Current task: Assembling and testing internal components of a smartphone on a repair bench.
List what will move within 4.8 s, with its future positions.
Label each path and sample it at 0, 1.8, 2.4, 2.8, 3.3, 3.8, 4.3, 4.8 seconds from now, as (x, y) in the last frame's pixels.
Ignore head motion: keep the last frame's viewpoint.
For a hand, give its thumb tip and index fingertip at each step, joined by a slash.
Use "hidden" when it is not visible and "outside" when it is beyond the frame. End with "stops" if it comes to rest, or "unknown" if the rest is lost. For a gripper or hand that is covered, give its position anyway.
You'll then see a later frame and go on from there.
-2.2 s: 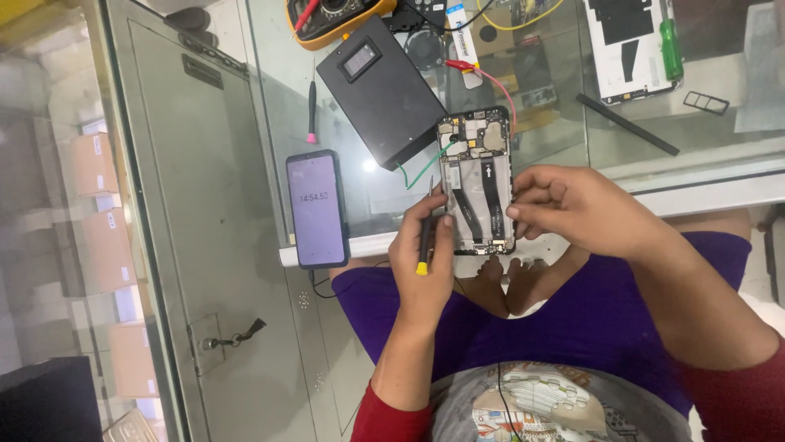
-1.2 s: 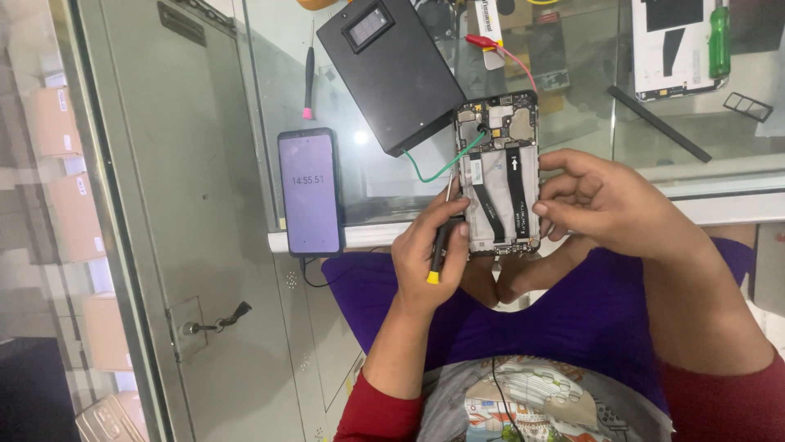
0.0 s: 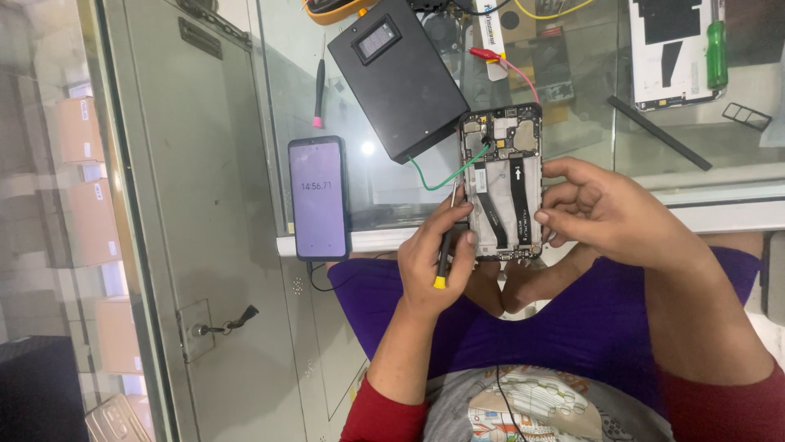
opened smartphone with exposed circuit board: (502, 183) (516, 187) (518, 192) (515, 193) (511, 195) (512, 195) (517, 194) (540, 185)
black screwdriver with yellow cap: (446, 243) (416, 390) (493, 195) (493, 180) (493, 184) (478, 183) (470, 181) (486, 207)
green test lead with black alligator clip: (448, 180) (448, 180) (501, 162) (499, 152) (492, 153) (470, 161) (447, 169) (422, 177)
left hand: (469, 232)/(465, 209) (512, 435)/(491, 432) (504, 187)/(478, 147) (503, 178)/(480, 164) (498, 179)/(476, 177) (492, 172)/(476, 173) (477, 174)/(463, 180) (484, 196)/(479, 203)
right hand: (541, 221)/(531, 180) (549, 217)/(553, 194) (547, 230)/(542, 196) (543, 235)/(534, 190) (540, 234)/(531, 195) (542, 235)/(538, 201) (543, 236)/(545, 204) (554, 226)/(541, 169)

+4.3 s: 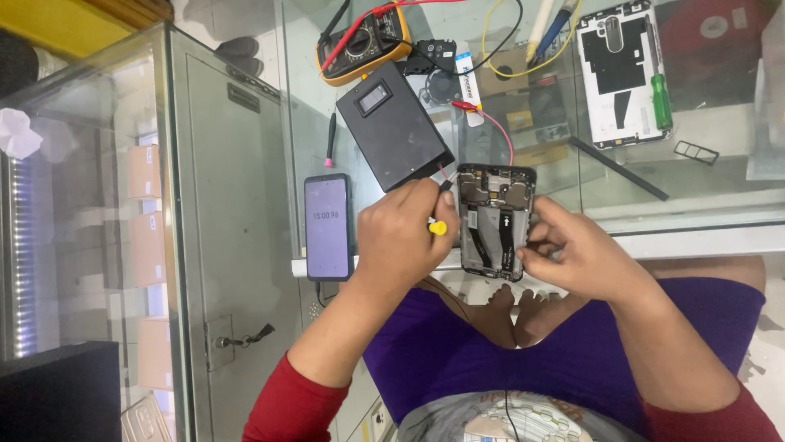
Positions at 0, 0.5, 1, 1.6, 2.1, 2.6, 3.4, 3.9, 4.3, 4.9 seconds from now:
opened smartphone with exposed circuit board: (495, 221) (513, 212) (521, 214) (530, 197) (550, 183) (563, 167) (570, 209) (592, 185) (588, 198) (576, 233)
black screwdriver with yellow cap: (440, 206) (453, 228) (452, 235) (456, 245) (454, 246) (459, 229) (471, 209) (417, 211) (426, 268) (453, 256)
green test lead with black alligator clip: (425, 197) (403, 204) (400, 200) (405, 206) (404, 200) (403, 199) (404, 193) (442, 222) stops
left hand: (445, 201)/(436, 206) (450, 219)/(449, 225) (451, 221)/(445, 234) (458, 232)/(445, 244) (443, 230)/(434, 246) (457, 222)/(442, 232) (475, 202)/(459, 219) (427, 192)/(440, 183) (430, 253)/(443, 235) (441, 222)/(467, 212)
right hand: (520, 258)/(521, 230) (526, 248)/(515, 199) (530, 248)/(517, 205) (532, 245)/(534, 183) (535, 230)/(523, 231) (541, 222)/(533, 220) (536, 227)/(523, 197) (562, 219)/(550, 200) (555, 234)/(546, 245) (558, 268)/(553, 278)

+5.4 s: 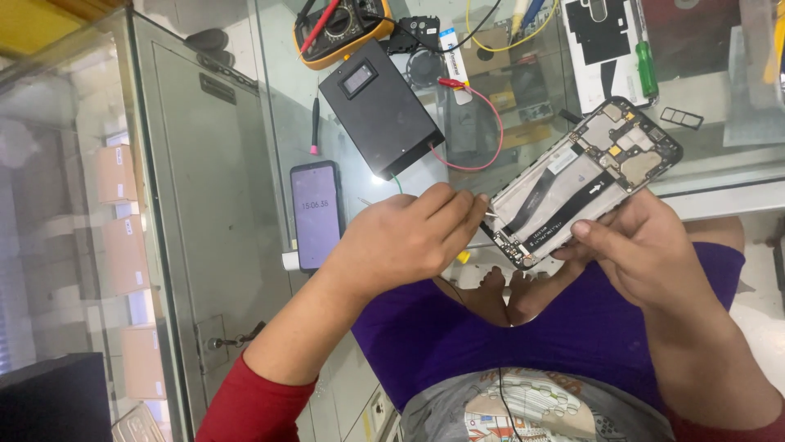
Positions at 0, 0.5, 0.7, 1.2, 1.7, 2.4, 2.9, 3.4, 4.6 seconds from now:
opened smartphone with exposed circuit board: (580, 182) (571, 181) (565, 183) (560, 181) (562, 178) (551, 179) (534, 192) (545, 144) (536, 124)
black screwdriver with yellow cap: (451, 249) (446, 258) (446, 263) (446, 262) hidden hidden (449, 265) (463, 241) (474, 215)
left hand: (455, 208)/(479, 199) (452, 212)/(462, 207) (456, 215)/(462, 210) (463, 221)/(493, 207) (462, 213)/(477, 208) (450, 207)/(470, 209) (455, 231)/(469, 231) (461, 212)/(472, 204) (461, 187)/(464, 179)
right hand: (568, 229)/(556, 221) (562, 228)/(554, 230) (565, 228)/(585, 220) (562, 224)/(559, 199) (564, 222)/(563, 198) (557, 221)/(553, 192) (540, 227)/(532, 204) (524, 197)/(537, 170) (516, 174)/(526, 171)

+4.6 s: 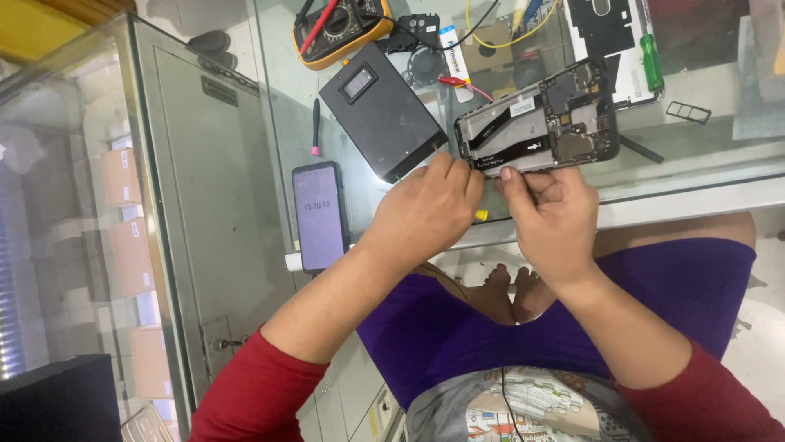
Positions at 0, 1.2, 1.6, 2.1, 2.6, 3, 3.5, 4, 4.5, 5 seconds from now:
opened smartphone with exposed circuit board: (536, 120) (479, 63) (538, 120) (553, 184) (536, 193) (552, 200) (552, 197) (565, 199) (583, 186) (599, 193)
black screwdriver with yellow cap: (473, 214) (351, 165) (432, 218) (482, 196) (462, 184) (474, 187) (478, 187) (428, 249) (579, 278) (588, 266)
green test lead with black alligator clip: (400, 182) (453, 210) stops
left hand: (460, 186)/(462, 177) (370, 144)/(378, 113) (436, 215)/(446, 189) (490, 219)/(482, 180) (470, 186)/(471, 163) (473, 178)/(476, 178) (480, 178)/(481, 173) (410, 289)/(444, 239) (604, 268)/(597, 244) (611, 259)/(609, 236)
right hand: (516, 171)/(526, 168) (492, 103)/(498, 37) (571, 118)/(555, 97) (586, 173)/(567, 158) (561, 176)/(542, 136) (564, 171)/(542, 136) (562, 166)/(534, 136) (569, 184)/(587, 146) (578, 209)/(648, 103) (588, 215)/(662, 109)

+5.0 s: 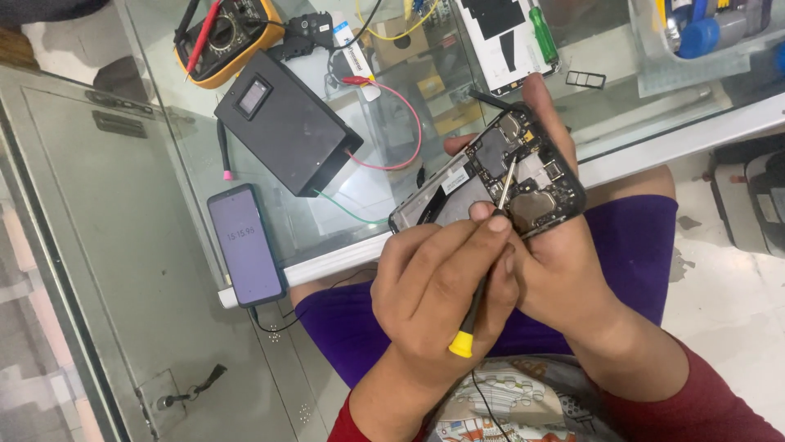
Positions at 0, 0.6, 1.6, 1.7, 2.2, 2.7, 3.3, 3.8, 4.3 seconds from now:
opened smartphone with exposed circuit board: (488, 182) (496, 175) (515, 170) (517, 169) (518, 174) (511, 172) (507, 211) (490, 229) (489, 233)
black screwdriver with yellow cap: (485, 264) (502, 243) (481, 243) (484, 251) (515, 263) (525, 254) (400, 258) (367, 289) (351, 259)
left hand: (505, 253)/(500, 228) (516, 233)/(518, 203) (497, 242)/(503, 212) (496, 246)/(504, 217) (526, 261)/(527, 206) (535, 262)/(532, 208) (423, 252)/(413, 208) (393, 270)/(405, 240) (374, 246)/(393, 224)
right hand: (479, 207)/(533, 83) (491, 201)/(553, 79) (494, 198)/(594, 84) (496, 196)/(600, 82) (515, 223)/(585, 78) (514, 205)/(584, 82) (505, 199)/(509, 150) (489, 212)/(490, 184) (481, 215)/(484, 193)

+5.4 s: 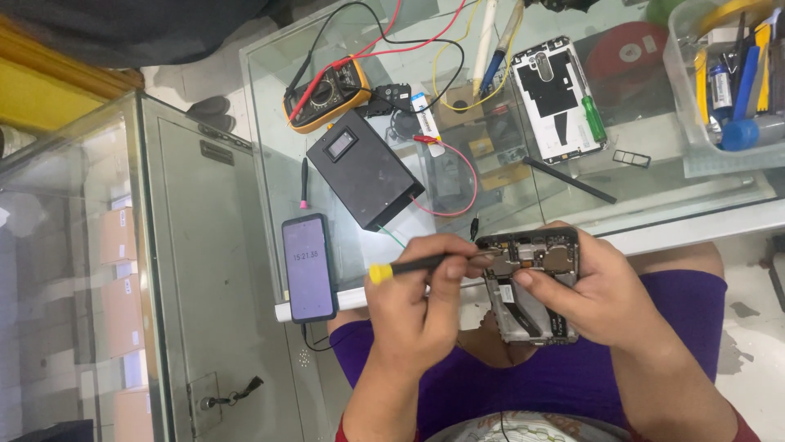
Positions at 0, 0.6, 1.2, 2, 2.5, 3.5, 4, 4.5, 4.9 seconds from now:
opened smartphone with exposed circuit board: (532, 285) (520, 285) (517, 289) (519, 317) (521, 317) (516, 299) (513, 289) (575, 251) (581, 220)
black screwdriver with yellow cap: (424, 264) (429, 220) (428, 268) (414, 365) (425, 396) (429, 288) (442, 270) (388, 274) (349, 305)
left hand: (453, 257)/(471, 250) (451, 224)/(465, 239) (448, 270)/(466, 275) (439, 370)/(466, 346) (453, 398)/(472, 357) (451, 290)/(461, 298) (461, 275)/(459, 307) (404, 277)/(428, 276) (356, 306)/(373, 305)
right hand: (522, 274)/(520, 254) (508, 279)/(500, 258) (508, 302)/(505, 271) (504, 321)/(499, 295) (504, 322)/(501, 295) (501, 311)/(494, 276) (503, 301)/(501, 269) (566, 240)/(588, 207) (572, 195)/(582, 170)

